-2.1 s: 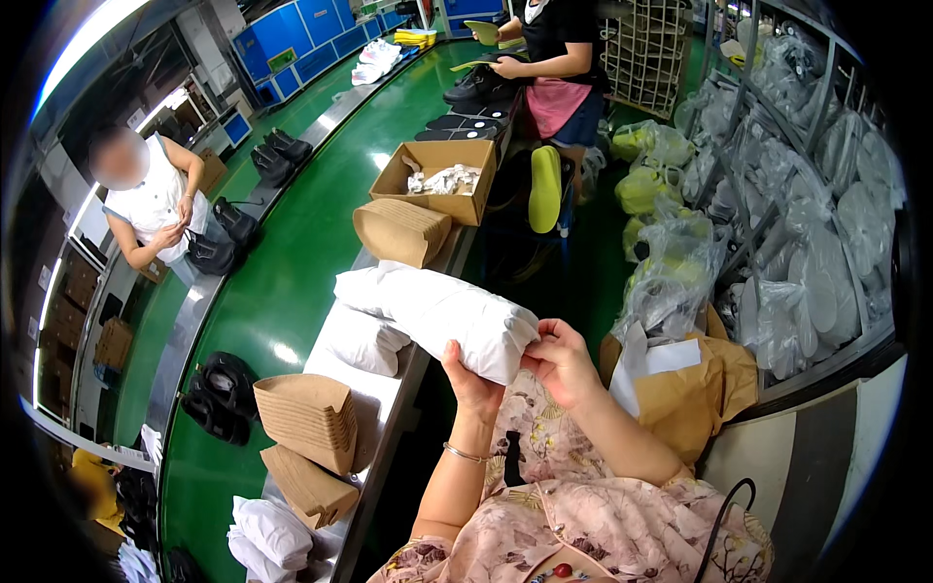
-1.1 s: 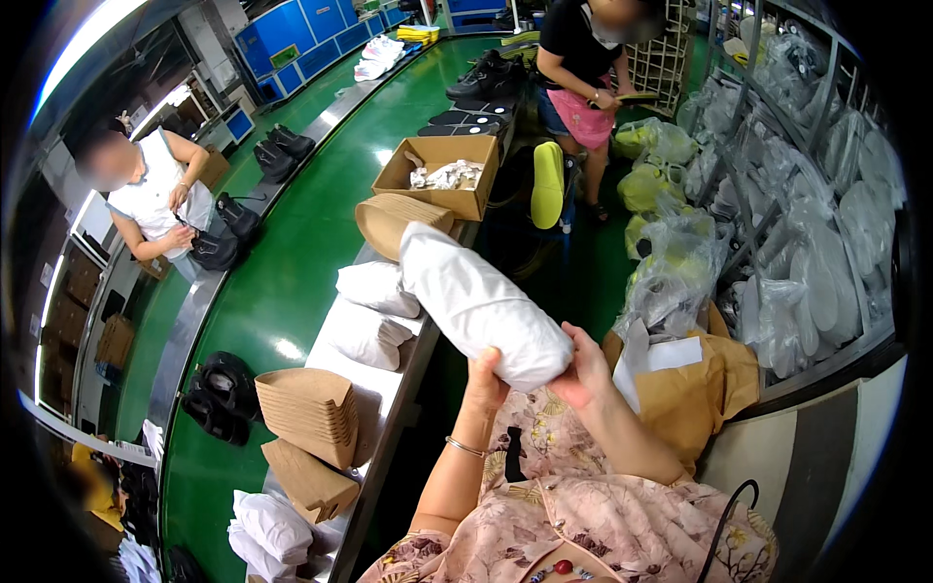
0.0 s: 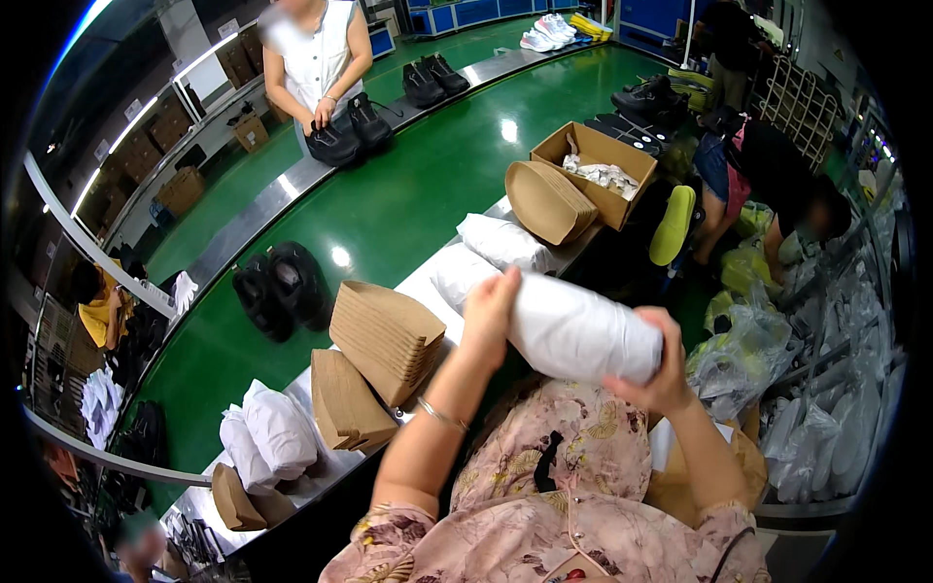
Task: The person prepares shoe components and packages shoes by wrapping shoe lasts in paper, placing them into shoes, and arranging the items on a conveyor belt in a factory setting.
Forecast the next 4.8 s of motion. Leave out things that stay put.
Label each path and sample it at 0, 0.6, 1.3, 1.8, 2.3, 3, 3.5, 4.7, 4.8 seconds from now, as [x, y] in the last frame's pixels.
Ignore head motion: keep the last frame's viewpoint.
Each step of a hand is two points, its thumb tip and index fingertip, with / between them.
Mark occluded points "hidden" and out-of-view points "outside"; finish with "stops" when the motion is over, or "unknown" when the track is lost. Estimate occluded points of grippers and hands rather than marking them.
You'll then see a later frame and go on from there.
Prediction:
white paper-wrapped shoe form: [576, 328] [488, 272] [492, 286] stops
cardboard shoe form: hidden hidden hidden [535, 196] [542, 195] [627, 294] [613, 386] [634, 355] [637, 358]
white wrapping paper sheet: hidden hidden hidden hidden hidden hidden [657, 437] [692, 384] [680, 388]
left hand: [513, 272]/[525, 284] [467, 219]/[459, 241] [485, 164]/[477, 174] [539, 179]/[544, 191] [531, 183]/[540, 192] [600, 280]/[613, 279] [600, 360]/[606, 370] [625, 367]/[630, 371] [625, 375]/[631, 377]
right hand: [608, 381]/[643, 317] [492, 297]/[534, 265] [576, 218]/[581, 206] [549, 195]/[547, 187] [551, 193]/[549, 185] [641, 330]/[651, 299] [682, 411]/[684, 414] [644, 408]/[649, 406] [620, 423]/[624, 420]

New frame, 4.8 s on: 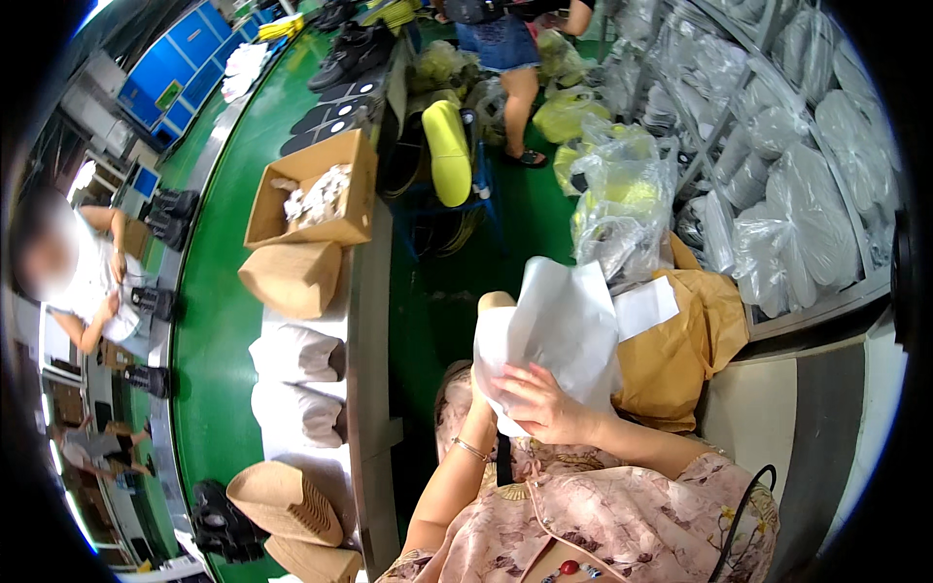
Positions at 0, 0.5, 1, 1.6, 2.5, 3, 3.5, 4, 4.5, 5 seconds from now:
cardboard shoe form: [497, 324] [469, 359] [462, 366] [463, 388] [452, 389] [434, 365] [437, 403] [417, 380] [398, 385] [392, 389]
white wrapping paper sheet: [554, 338] [517, 380] [503, 392] [482, 398] [482, 410] [466, 371] [447, 409] [422, 388] [407, 390] [396, 388]
left hand: [497, 352]/[506, 345] [455, 369]/[473, 364] [465, 392]/[477, 396] [455, 394]/[462, 379] [447, 396]/[471, 373] [412, 399]/[428, 361] [381, 411]/[414, 370] [366, 417]/[421, 363] [361, 400]/[414, 361] [361, 409]/[389, 358]
right hand: [515, 422]/[516, 419] [514, 374]/[518, 342] [495, 393]/[497, 347] [488, 418]/[468, 354] [470, 425]/[439, 330] [427, 388]/[406, 345] [457, 361]/[449, 369] [458, 348]/[440, 356] [481, 426]/[462, 374] [459, 387]/[473, 377]

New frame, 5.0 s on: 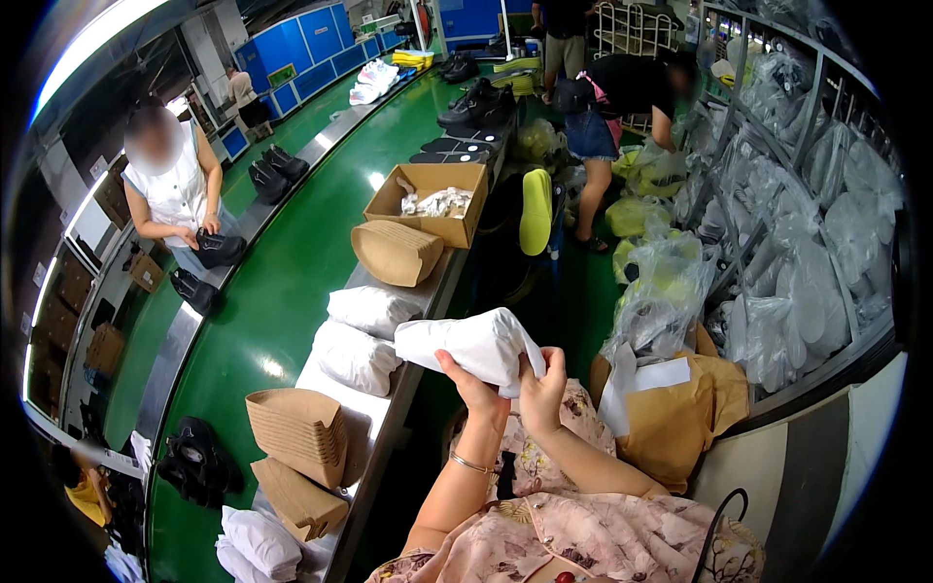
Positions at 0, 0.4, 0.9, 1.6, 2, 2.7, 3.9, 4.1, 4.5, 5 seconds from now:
cardboard shoe form: [466, 347] [457, 343] [456, 350] [470, 346] [476, 347] [436, 328] [386, 312] [376, 309] stops
left hand: [435, 354]/[471, 326] [430, 352]/[465, 325] [437, 360]/[464, 328] [482, 367]/[475, 335] [481, 365]/[492, 338] [369, 296]/[386, 297] [350, 280]/[347, 301] [330, 259]/[319, 271] [372, 278]/[345, 256] [287, 408]/[261, 403]
right hand: [522, 358]/[534, 354] [520, 348]/[525, 345] [533, 336]/[516, 332] [544, 346]/[527, 336] [522, 394]/[556, 322] [479, 360]/[489, 299] [400, 344]/[418, 295] [414, 337]/[429, 287] [419, 338]/[413, 334] [281, 393]/[287, 400]

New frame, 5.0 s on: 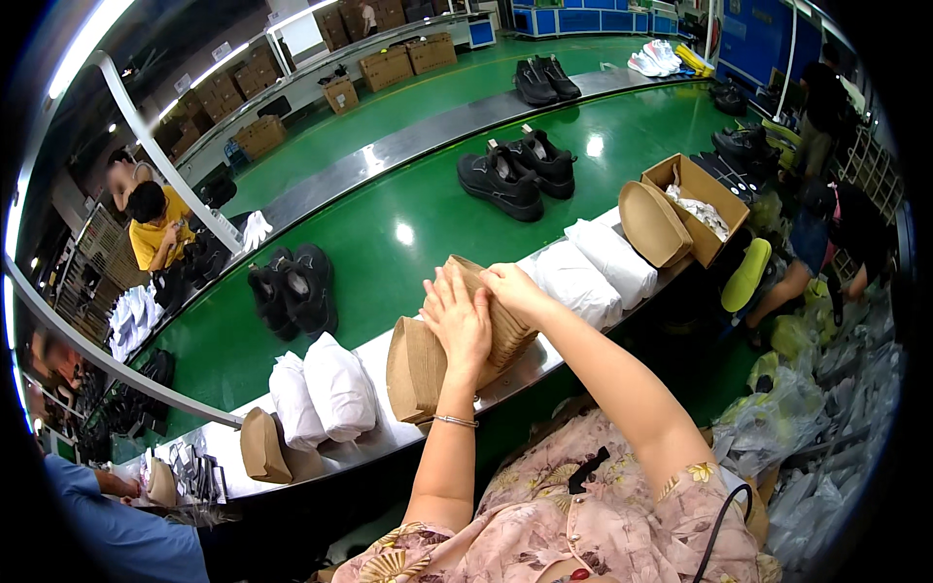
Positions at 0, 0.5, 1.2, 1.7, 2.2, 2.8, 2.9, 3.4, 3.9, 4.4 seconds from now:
cardboard shoe form: [474, 291] [489, 254] [684, 392] [669, 429] [670, 427] [678, 395] [667, 401] stops
white wrapping paper sheet: hidden hidden hidden [679, 479] [681, 481] [717, 427] [685, 422] [660, 438] [663, 436] [668, 439]
left hand: [480, 291]/[455, 270] [484, 298]/[459, 277] [662, 369]/[666, 368] [655, 399]/[659, 407] [658, 399]/[661, 405] [669, 400]/[667, 407] [660, 406]/[660, 408] [655, 407]/[658, 402] [647, 410]/[658, 397] [640, 411]/[658, 397]
right hand: [483, 275]/[482, 284] [501, 270]/[501, 269] [712, 394]/[701, 387] [700, 467]/[700, 468] [689, 476]/[686, 478] [677, 456]/[681, 454] [648, 470]/[651, 469] [656, 418]/[687, 380] [639, 429]/[687, 370] [645, 426]/[694, 360]

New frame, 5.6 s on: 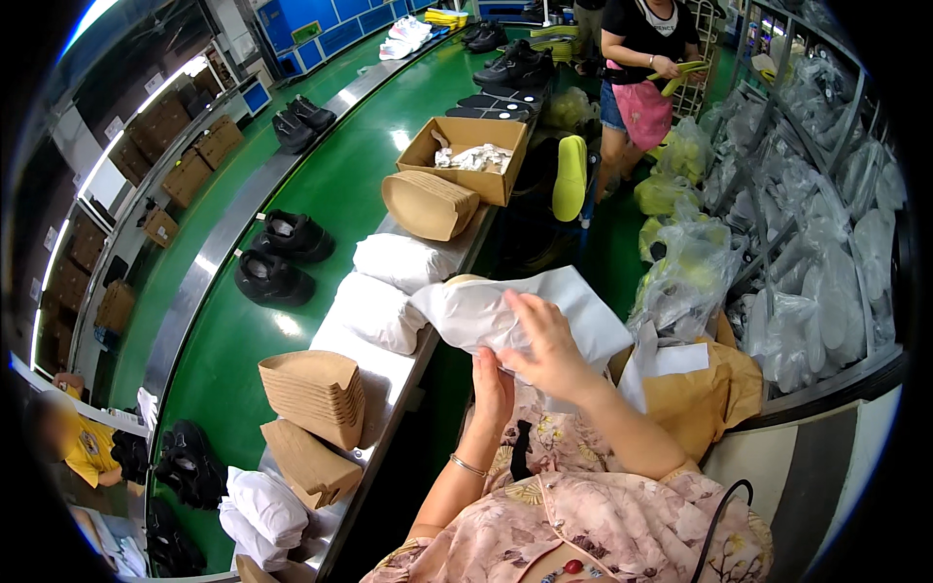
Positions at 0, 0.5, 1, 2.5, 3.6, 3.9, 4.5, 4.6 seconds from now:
cardboard shoe form: [481, 316] [510, 321] [503, 326] [445, 312] [505, 289] [467, 319] [382, 284] [392, 287]
white wrapping paper sheet: [525, 324] [513, 325] [505, 331] [445, 312] hidden hidden hidden hidden
left hand: [479, 351]/[499, 332] [479, 363]/[516, 327] [476, 348]/[517, 325] [460, 341]/[478, 306] [464, 318]/[406, 301] [381, 284]/[409, 283] [328, 263]/[328, 281] [354, 284]/[343, 300]
right hand: [504, 349]/[513, 293] [562, 314]/[534, 315] [544, 298]/[531, 294] [550, 315]/[521, 308] [537, 334]/[571, 282] [503, 345]/[519, 283] [382, 309]/[413, 270] [397, 312]/[429, 277]

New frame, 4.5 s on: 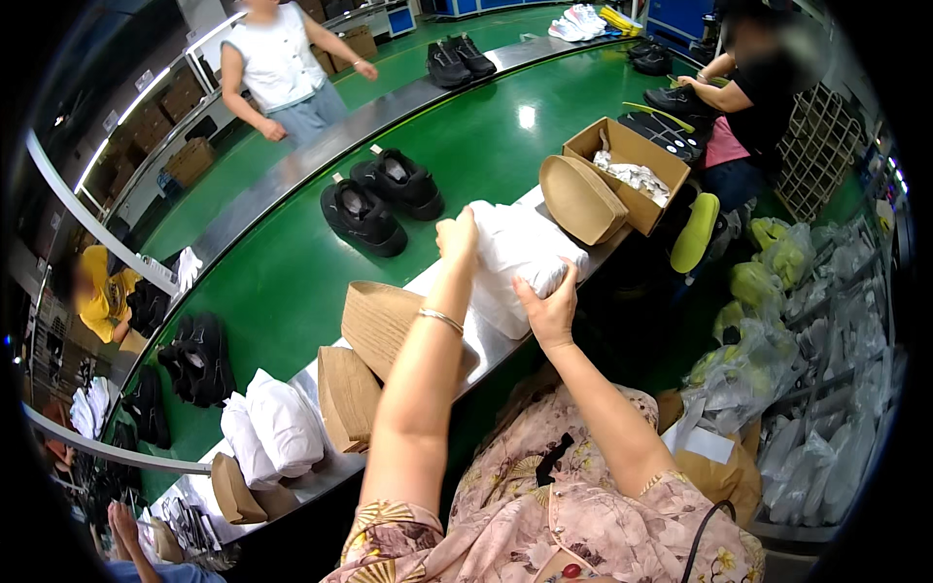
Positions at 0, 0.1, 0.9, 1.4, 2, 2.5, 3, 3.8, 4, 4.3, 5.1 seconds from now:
white paper-wrapped shoe form: [496, 302] [496, 302] [488, 292] [493, 281] [422, 219] [481, 251] [500, 285] [497, 286] [489, 287] [498, 290] [498, 290]
cardboard shoe form: [554, 240] [554, 240] [554, 240] [554, 240] [554, 240] [554, 240] [554, 240] [554, 240] [554, 240] [554, 240] [574, 230]
cardboard shoe form: [518, 255] [526, 263] [532, 260] [534, 251] [435, 192] [491, 239] [510, 266] [504, 267] [490, 275] [502, 280] [502, 280]
white paper-wrapped shoe form: hidden hidden hidden hidden [504, 288] [599, 309] [625, 297] [565, 252] [511, 265] stops
left hand: [468, 208]/[456, 225] [488, 241]/[466, 251] [523, 288]/[484, 286] [498, 277]/[493, 290] [389, 233]/[392, 228] [454, 256]/[452, 259] [473, 279]/[461, 297] [492, 297]/[463, 299] [498, 300]/[467, 292] [507, 314]/[475, 298] [575, 326]/[562, 311]
right hand: [516, 281]/[559, 258] [524, 290]/[566, 270] [562, 284]/[579, 267] [551, 299]/[590, 260] [500, 307]/[538, 268] [599, 349]/[632, 317] [627, 343]/[654, 312] [564, 296]/[597, 263] [526, 299]/[559, 259] [578, 274]/[610, 240] [585, 260]/[604, 239]

